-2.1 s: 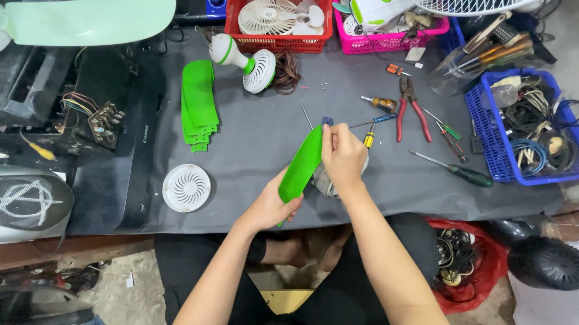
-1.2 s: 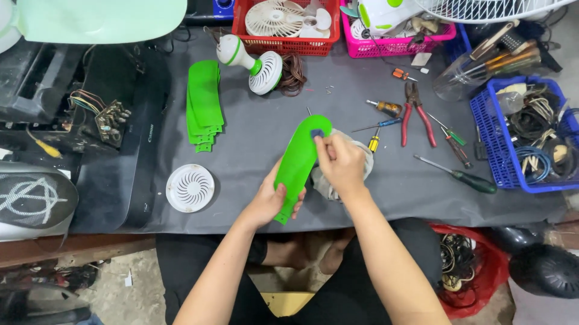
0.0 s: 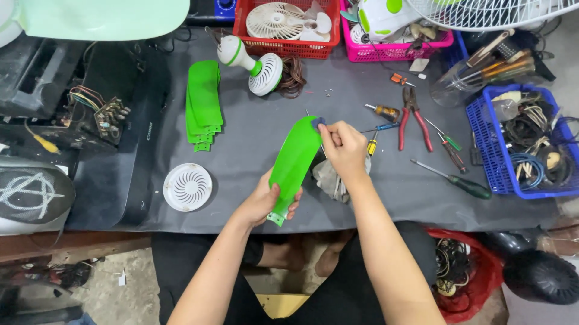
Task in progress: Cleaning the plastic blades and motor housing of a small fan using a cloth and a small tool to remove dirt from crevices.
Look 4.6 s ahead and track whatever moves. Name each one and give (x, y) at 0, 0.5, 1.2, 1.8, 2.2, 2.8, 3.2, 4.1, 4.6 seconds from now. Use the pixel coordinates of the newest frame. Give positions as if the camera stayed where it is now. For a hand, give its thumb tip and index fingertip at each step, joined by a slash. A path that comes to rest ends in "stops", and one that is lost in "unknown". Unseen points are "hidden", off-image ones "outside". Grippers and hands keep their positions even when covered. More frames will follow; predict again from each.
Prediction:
left hand: (277, 181)/(298, 176) (285, 181)/(303, 180) (298, 190)/(308, 186) (305, 186)/(308, 182) (303, 183)/(307, 178) (303, 189)/(307, 184) (307, 196)/(306, 192) (283, 173)/(300, 181) (305, 191)/(303, 195)
right hand: (323, 126)/(327, 135) (325, 133)/(330, 142) (313, 142)/(317, 149) (321, 133)/(327, 142) (312, 139)/(316, 146) (322, 134)/(326, 143) (320, 138)/(323, 146) (359, 128)/(352, 134) (331, 136)/(338, 129)

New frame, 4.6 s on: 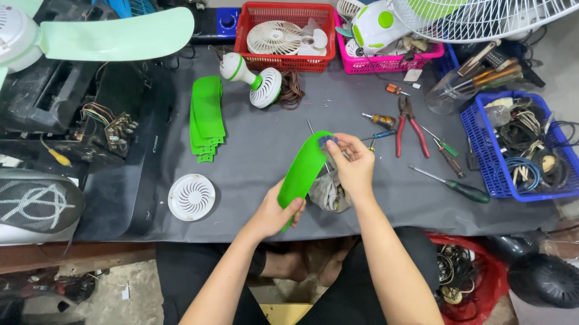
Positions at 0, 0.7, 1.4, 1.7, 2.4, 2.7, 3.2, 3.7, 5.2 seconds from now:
green plastic fan blade: (301, 175) (299, 178) (300, 178) (303, 181) (298, 185) (295, 184) (294, 185) (291, 180) (283, 187)
grey cloth with dark blue tip: (332, 187) (331, 187) (330, 187) (331, 189) (330, 190) (330, 189) (330, 189) (330, 184) (345, 169)
left hand: (305, 195)/(303, 199) (297, 196)/(298, 199) (303, 201)/(300, 200) (307, 206)/(303, 201) (299, 204)/(302, 203) (291, 201)/(299, 203) (294, 205)/(297, 204) (281, 193)/(296, 195) (275, 154)/(277, 175)
right hand: (329, 143)/(335, 135) (327, 143)/(326, 144) (339, 140)/(335, 148) (342, 139)/(338, 149) (331, 146)/(329, 150) (325, 147)/(325, 152) (328, 144)/(326, 158) (337, 136)/(332, 138) (297, 177)/(290, 178)

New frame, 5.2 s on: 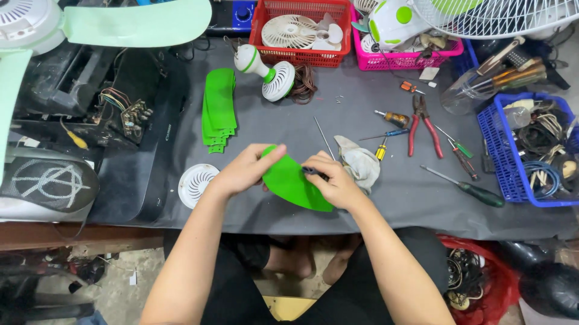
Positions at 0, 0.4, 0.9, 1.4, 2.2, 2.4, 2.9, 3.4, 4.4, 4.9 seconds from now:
green plastic fan blade: (292, 181) (281, 154) (314, 142) (293, 148) (305, 153) (310, 169) (308, 172) (301, 175) (307, 178) (314, 175)
grey cloth with dark blue tip: (356, 166) (358, 171) (345, 177) (338, 177) (350, 166) (339, 179) (342, 179) (347, 173) (352, 176) (352, 177)
left hand: (286, 148)/(287, 169) (242, 148)/(253, 163) (289, 169)/(290, 177) (295, 168)/(303, 159) (305, 177)/(314, 163) (310, 190)/(320, 176) (307, 194)/(316, 178) (303, 197)/(311, 181) (307, 200)/(316, 184) (313, 194)/(320, 184)
right hand: (306, 172)/(300, 173) (393, 125)/(385, 114) (328, 149)/(328, 144) (320, 150)/(328, 134) (307, 162)/(303, 161) (333, 136)/(329, 133) (323, 137)/(321, 135) (315, 141)/(312, 140) (322, 142)/(320, 138) (332, 140)/(330, 141)

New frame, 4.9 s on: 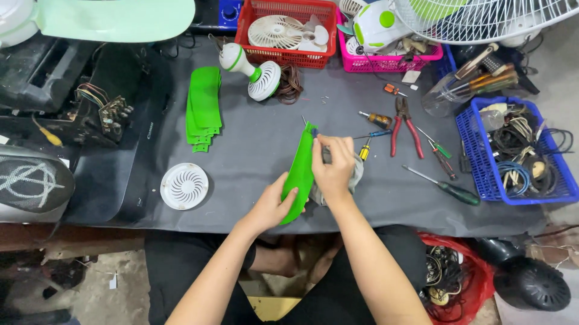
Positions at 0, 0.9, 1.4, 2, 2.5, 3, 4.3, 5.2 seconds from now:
green plastic fan blade: (299, 174) (296, 160) (300, 172) (302, 162) (298, 169) (295, 168) (295, 167) (283, 149)
grey cloth with dark blue tip: (337, 176) (326, 180) (326, 183) (324, 183) (324, 183) (332, 176) stops
left hand: (299, 194)/(306, 183) (299, 183)/(305, 167) (303, 195)/(312, 178) (287, 188)/(290, 203) (284, 192)/(285, 208) (285, 195)/(282, 210) (285, 187)/(285, 204) (270, 178)/(269, 199)
right hand: (317, 139)/(315, 140) (313, 139)/(312, 140) (320, 140)/(320, 135) (331, 135)/(332, 132) (318, 139)/(317, 136) (303, 147)/(301, 145) (307, 142)/(306, 140) (304, 146)/(298, 142)

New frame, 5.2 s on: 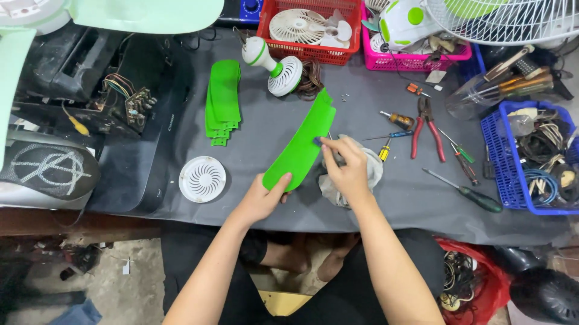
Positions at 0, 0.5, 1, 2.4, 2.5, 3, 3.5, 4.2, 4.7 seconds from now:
green plastic fan blade: (303, 146) (305, 140) (306, 147) (306, 135) (307, 136) (308, 152) (316, 163) (319, 168) (313, 168)
grey cloth with dark blue tip: (350, 173) (351, 174) (349, 175) (361, 164) (361, 167) (348, 177) (343, 182) stops
left hand: (289, 175)/(287, 197) (295, 167)/(294, 191) (293, 171)/(291, 196) (294, 164)/(292, 193) (294, 166)/(290, 194) (294, 183)/(287, 207) (301, 190)/(294, 210) (303, 196)/(295, 212) (295, 193)/(289, 212)
right hand: (325, 145)/(320, 141) (332, 144)/(322, 132) (332, 145)/(326, 129) (306, 169)/(303, 164) (302, 171)/(300, 168) (322, 149)/(320, 148) (345, 131)/(344, 129) stops

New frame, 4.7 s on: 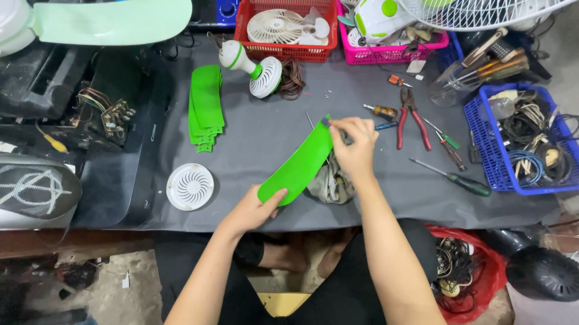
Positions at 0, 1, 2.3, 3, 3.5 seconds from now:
green plastic fan blade: (299, 166) (268, 137) (300, 169) (296, 179) (291, 171)
grey cloth with dark blue tip: (332, 180) (334, 175) (340, 165) (329, 174) (338, 164)
left hand: (283, 192)/(279, 212) (300, 162)/(285, 140) (284, 156)/(303, 157) (285, 164)/(304, 165) (276, 158)/(298, 165)
right hand: (331, 129)/(330, 125) (321, 141)/(323, 133) (299, 159)/(296, 157) (320, 129)/(316, 126) (299, 155)/(294, 151)

